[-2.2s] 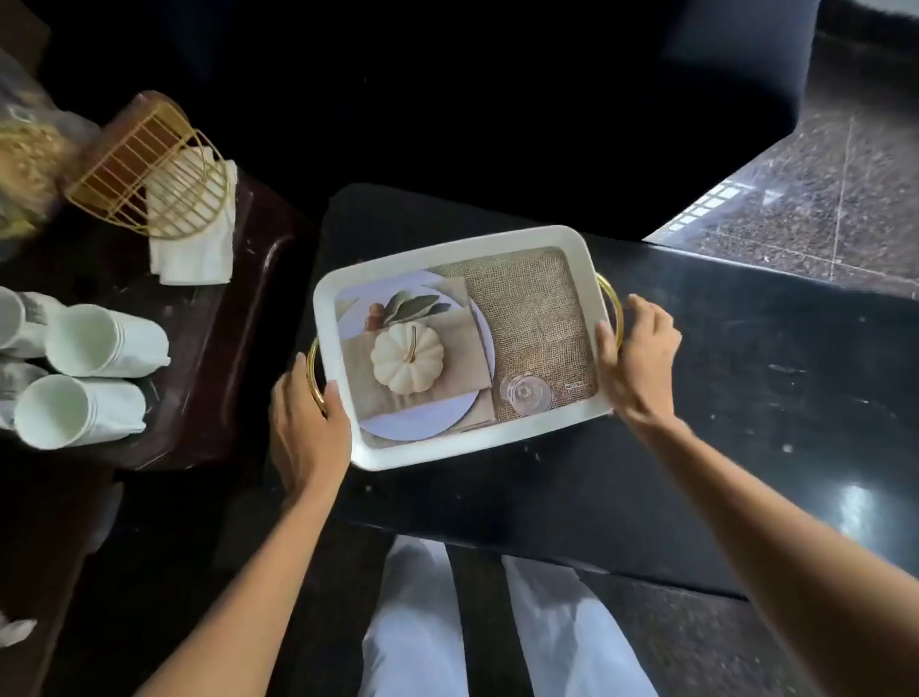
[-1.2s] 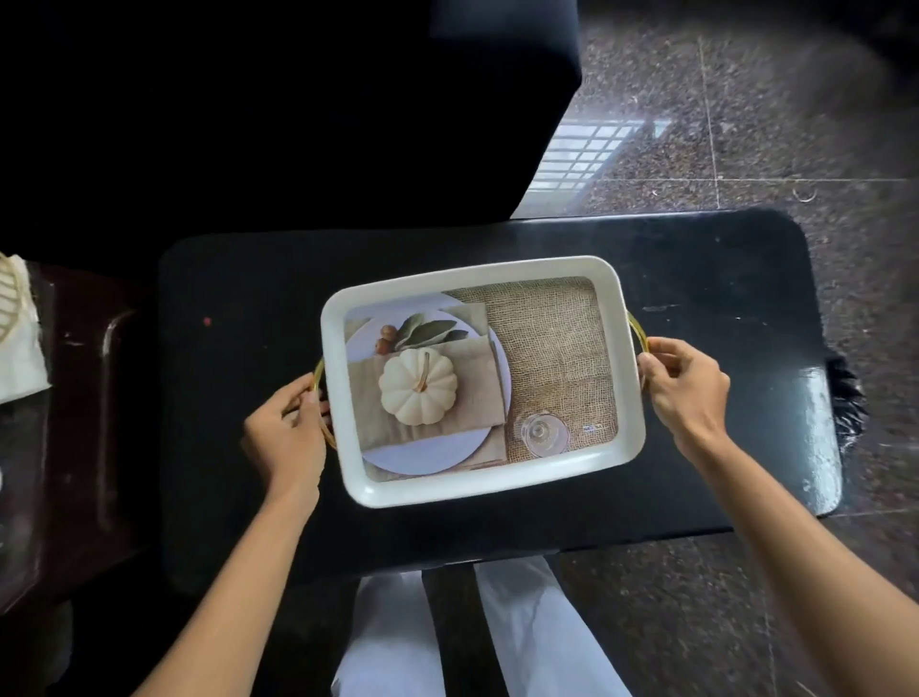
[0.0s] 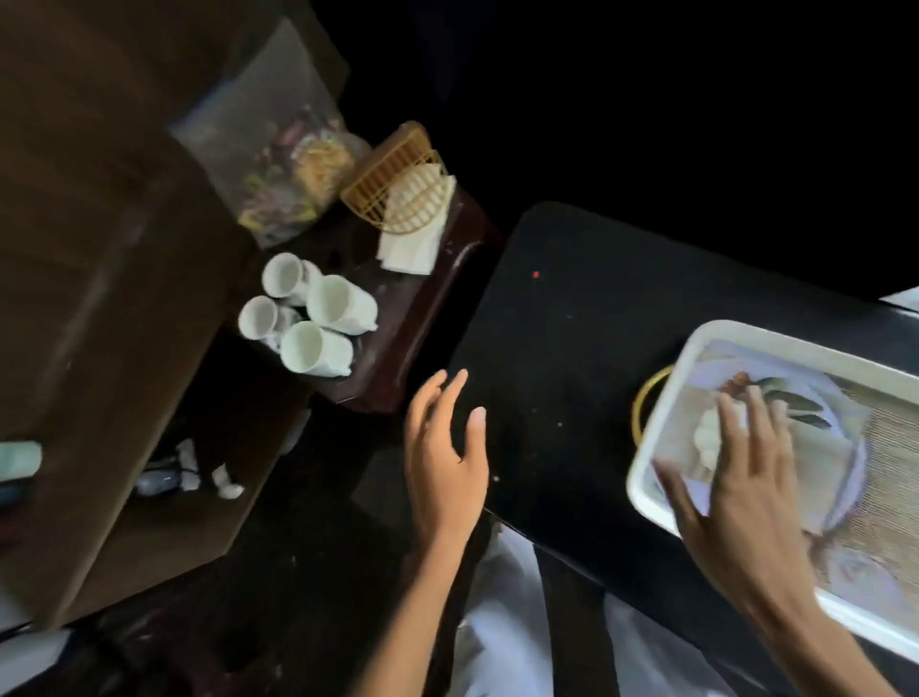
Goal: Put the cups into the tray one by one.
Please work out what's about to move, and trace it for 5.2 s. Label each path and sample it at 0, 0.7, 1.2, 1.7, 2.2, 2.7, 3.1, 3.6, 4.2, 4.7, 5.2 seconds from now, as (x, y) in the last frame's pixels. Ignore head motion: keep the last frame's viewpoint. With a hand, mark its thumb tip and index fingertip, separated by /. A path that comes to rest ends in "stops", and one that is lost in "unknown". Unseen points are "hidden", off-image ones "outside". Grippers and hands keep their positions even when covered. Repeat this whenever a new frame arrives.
tall white mug: (316, 349) (316, 349) (323, 350) (371, 392) (649, 476) (683, 485) (684, 490) stops
tall white mug: (342, 305) (342, 305) (342, 305) (342, 305) (342, 305) (342, 305) (342, 305) (342, 305) (342, 305) (340, 302) (394, 336)
left hand: (476, 409)/(465, 372) (274, 377)/(275, 360) (287, 374)/(293, 362) (327, 393)/(346, 387) (602, 467)/(606, 453) (646, 479)/(657, 470) (648, 479)/(656, 474) (474, 391)/(479, 366) (283, 302)/(285, 286) (288, 306)/(293, 292) (347, 330)/(364, 317)
right hand: (666, 462)/(729, 403) (336, 390)/(351, 351) (338, 376)/(339, 366) (396, 416)/(396, 408) (688, 523)/(688, 510) (727, 528)/(725, 517) (726, 533)/(723, 521) (597, 463)/(627, 401) (369, 325)/(388, 296) (357, 323)/(360, 317) (417, 358)/(422, 352)

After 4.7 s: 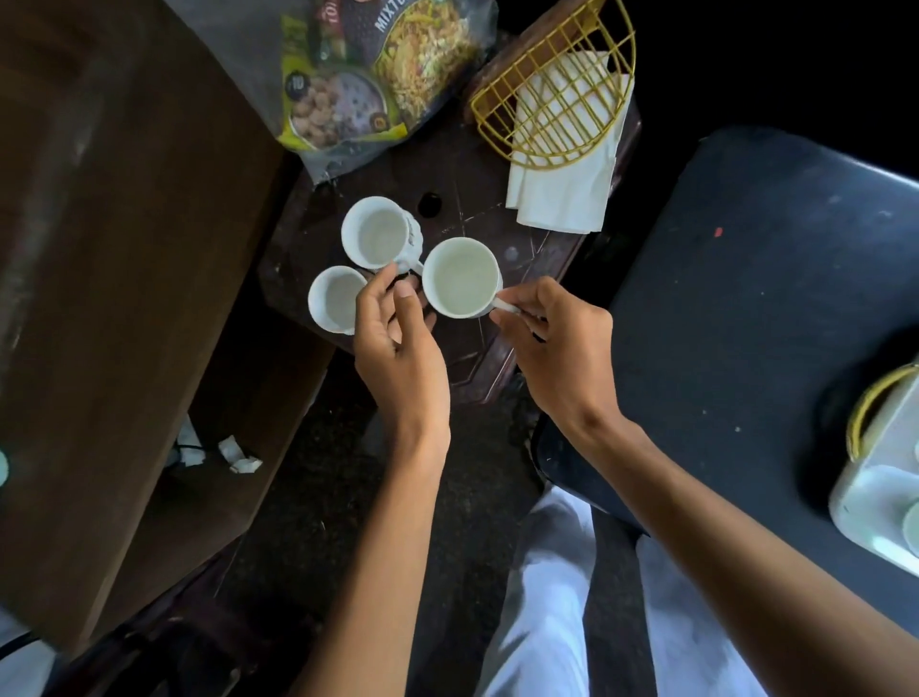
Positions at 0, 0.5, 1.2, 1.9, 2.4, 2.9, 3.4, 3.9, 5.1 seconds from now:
tall white mug: (461, 277) (564, 335) outside outside stops
small white patterned cup: (337, 299) (337, 299) (337, 299) (337, 299) (337, 299) (337, 299) (337, 299) (356, 301) outside
left hand: (401, 291)/(400, 266) (511, 333)/(525, 309) outside outside (880, 417)/(883, 393) (510, 362)/(491, 312) (295, 292)/(285, 258) (306, 303)/(317, 282) outside
right hand: (499, 312)/(501, 303) (615, 372)/(621, 363) outside outside outside (658, 432)/(696, 322) (382, 404)/(382, 309) (361, 354)/(378, 320) outside

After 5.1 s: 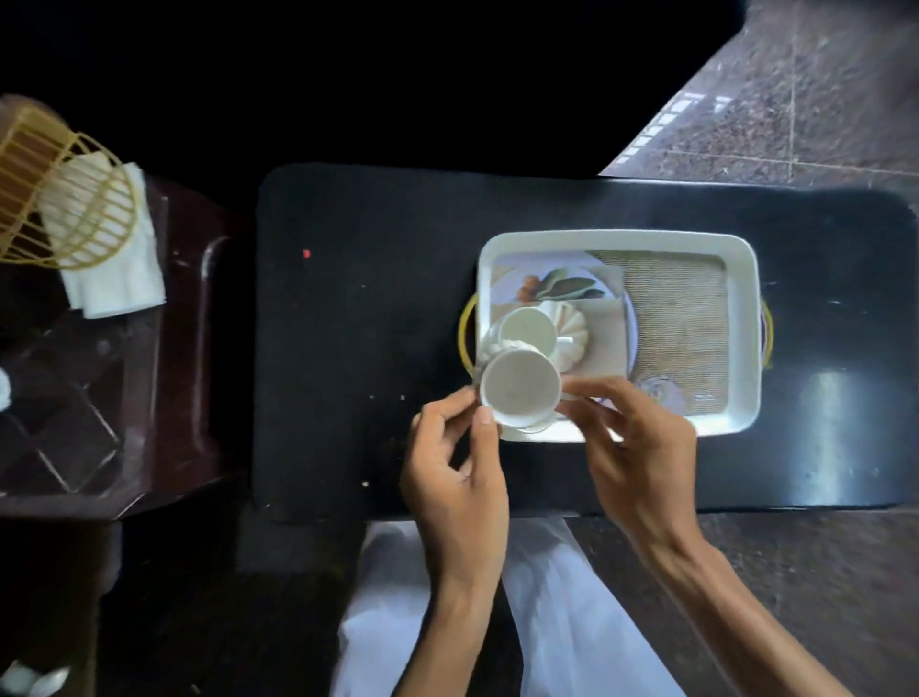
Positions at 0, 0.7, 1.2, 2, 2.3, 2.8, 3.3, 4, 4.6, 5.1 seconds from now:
small white patterned cup: (518, 385) (609, 399) stops
small white patterned cup: (4, 388) (4, 388) (4, 388) (4, 388) (4, 388) (4, 388) outside (239, 356) (609, 306) (609, 326)
left hand: (481, 412)/(481, 393) (564, 395)/(575, 382) (546, 397)/(564, 381) (323, 417)/(337, 389) outside/(2, 450) outside outside (169, 379)/(160, 363) (577, 317)/(581, 316) (591, 330)/(589, 313)
right hand: (563, 404)/(561, 388) (645, 412)/(649, 401) (635, 412)/(637, 403) (528, 426)/(526, 394) (281, 445)/(267, 417) (7, 426)/(7, 392) outside (275, 368)/(269, 354) (655, 319)/(658, 307) (649, 337)/(649, 330)

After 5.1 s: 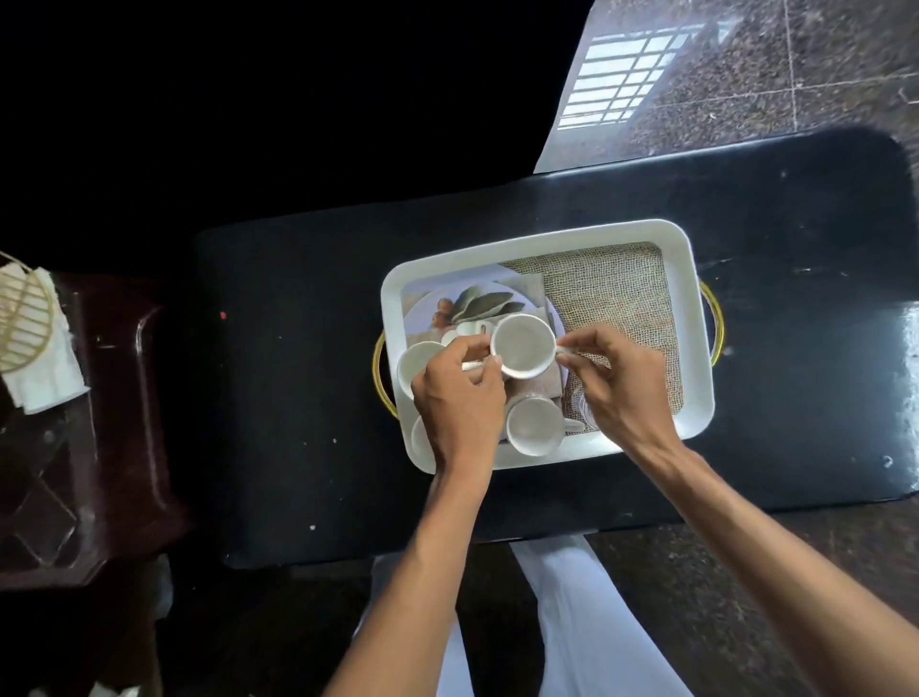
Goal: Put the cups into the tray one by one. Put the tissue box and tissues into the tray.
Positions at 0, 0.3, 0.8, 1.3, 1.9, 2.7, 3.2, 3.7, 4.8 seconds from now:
gold wire tissue holder with wooden base: (22, 313) (22, 313) (22, 313) (22, 313) (22, 313) outside outside (67, 388) (663, 356)
left hand: (491, 358)/(489, 339) (497, 356)/(490, 332) (494, 365)/(486, 343) (434, 369)/(425, 344) (66, 459)/(21, 428) outside outside (21, 469)/outside (637, 343)/(653, 335)
right hand: (562, 354)/(562, 345) (564, 352)/(563, 345) (559, 360)/(559, 350) (542, 378)/(537, 342) (174, 457)/(198, 369) (24, 410)/outside (6, 410)/outside (51, 440)/(42, 394) (736, 359)/(698, 338)

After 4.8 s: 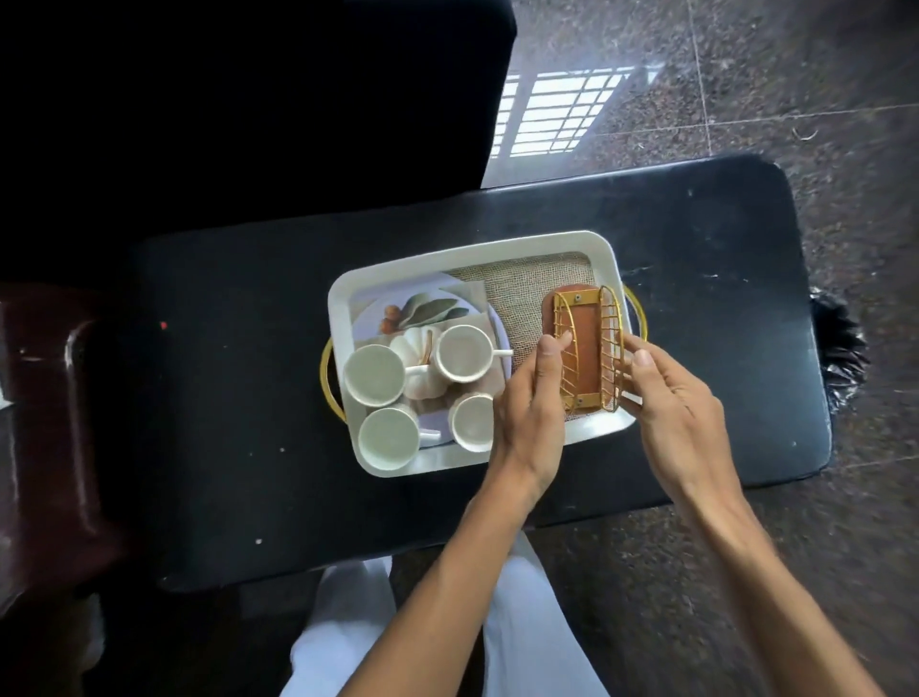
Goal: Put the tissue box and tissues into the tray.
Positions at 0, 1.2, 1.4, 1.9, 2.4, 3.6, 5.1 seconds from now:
gold wire tissue holder with wooden base: (586, 349) (553, 360) stops
white paper tissues: outside outside outside outside outside (209, 394) (588, 347)
left hand: (555, 333)/(575, 330) (246, 407)/(224, 360) (72, 435)/(31, 390) outside outside (149, 357)/(135, 323) (580, 289)/(570, 292)
right hand: (641, 346)/(607, 328) (295, 430)/(329, 332) (137, 465)/(171, 351) outside outside (244, 424)/(253, 402) (601, 385)/(618, 386)

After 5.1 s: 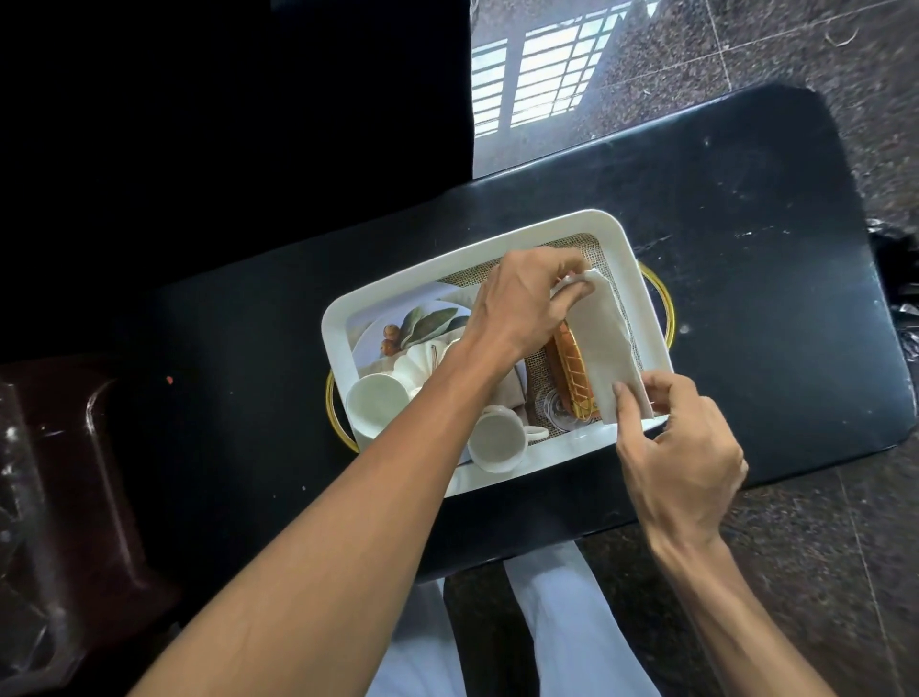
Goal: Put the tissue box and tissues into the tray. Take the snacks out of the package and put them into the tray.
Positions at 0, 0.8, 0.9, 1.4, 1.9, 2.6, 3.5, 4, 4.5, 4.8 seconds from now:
clear zip bag of snack packets: outside outside outside outside outside outside outside (83, 671) outside outside
left hand: (587, 280)/(577, 284) (516, 309)/(506, 267) (475, 324)/(461, 279) (187, 424)/(145, 369) outside outside outside outside unknown
right hand: (625, 386)/(645, 384) (594, 389)/(607, 368) (566, 395)/(566, 360) (266, 447)/(277, 356) outside outside outside outside unknown

